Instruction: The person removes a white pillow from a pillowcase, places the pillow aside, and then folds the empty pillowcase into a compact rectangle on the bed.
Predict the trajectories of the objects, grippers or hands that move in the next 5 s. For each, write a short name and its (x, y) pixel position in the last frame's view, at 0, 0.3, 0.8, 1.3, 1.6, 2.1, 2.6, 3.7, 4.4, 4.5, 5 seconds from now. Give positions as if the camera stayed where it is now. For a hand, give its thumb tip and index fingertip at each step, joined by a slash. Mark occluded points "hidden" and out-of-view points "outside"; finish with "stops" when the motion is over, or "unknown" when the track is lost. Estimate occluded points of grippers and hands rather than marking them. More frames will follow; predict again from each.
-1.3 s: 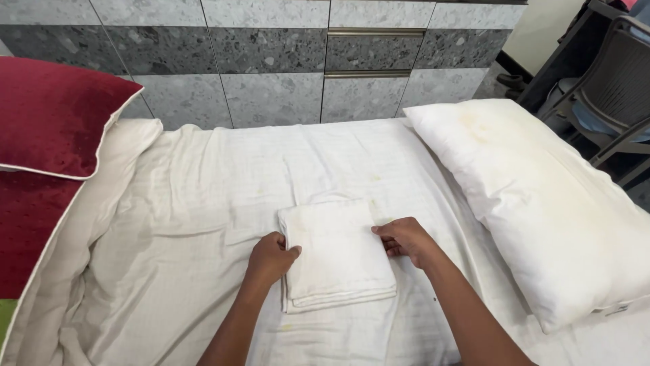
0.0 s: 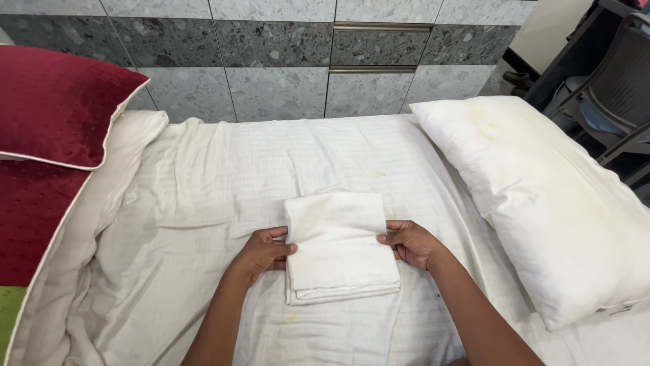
white folded pillowcase: (340, 246) (340, 261) (341, 266) (339, 267) (341, 271) (346, 269) (337, 273) stops
left hand: (297, 247)/(290, 231) (295, 249)/(299, 238) (275, 258)/(301, 259) (312, 293)/(316, 259) (313, 283)/(304, 267) (341, 256)/(333, 256) (349, 281)/(333, 242) (315, 238)/(308, 215) (317, 252)/(299, 226) (310, 250)/(288, 225) (331, 254)/(323, 226)
right hand: (377, 237)/(371, 229) (379, 236)/(377, 235) (386, 244)/(382, 241) (361, 279)/(363, 250) (376, 270)/(375, 262) (356, 256)/(362, 259) (322, 267)/(334, 235) (358, 230)/(367, 205) (367, 242)/(388, 218) (375, 239)/(399, 217) (332, 255)/(335, 222)

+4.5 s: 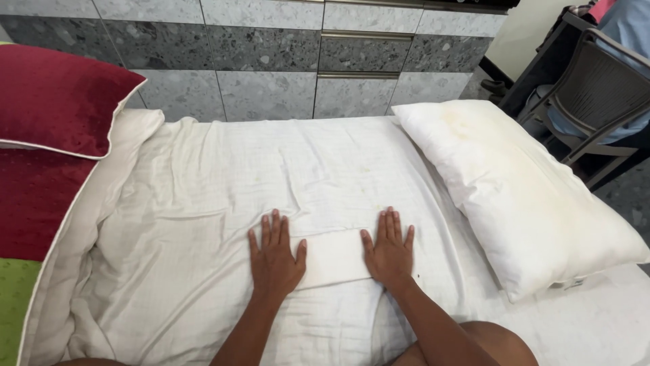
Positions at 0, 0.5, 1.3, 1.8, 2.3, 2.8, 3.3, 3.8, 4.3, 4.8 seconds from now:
white folded pillowcase: (334, 258) (334, 258) (334, 258) (334, 258) (334, 258) (334, 254) (333, 260) (331, 241) (330, 247) (327, 247)
left hand: (303, 242)/(282, 219) (322, 246)/(315, 220) (299, 241)/(280, 216) (315, 231)/(314, 208) (299, 242)/(289, 219) (303, 246)/(297, 228) (304, 266)/(290, 250) (295, 252)/(297, 228) (272, 257)/(297, 252) (325, 254)/(323, 227)
right hand: (363, 233)/(386, 212) (324, 246)/(327, 215) (348, 237)/(369, 211) (328, 240)/(336, 207) (348, 239)/(362, 212) (358, 237)/(371, 223) (358, 250)/(362, 228) (367, 222)/(367, 209) (384, 257)/(373, 256) (327, 250)/(326, 221)

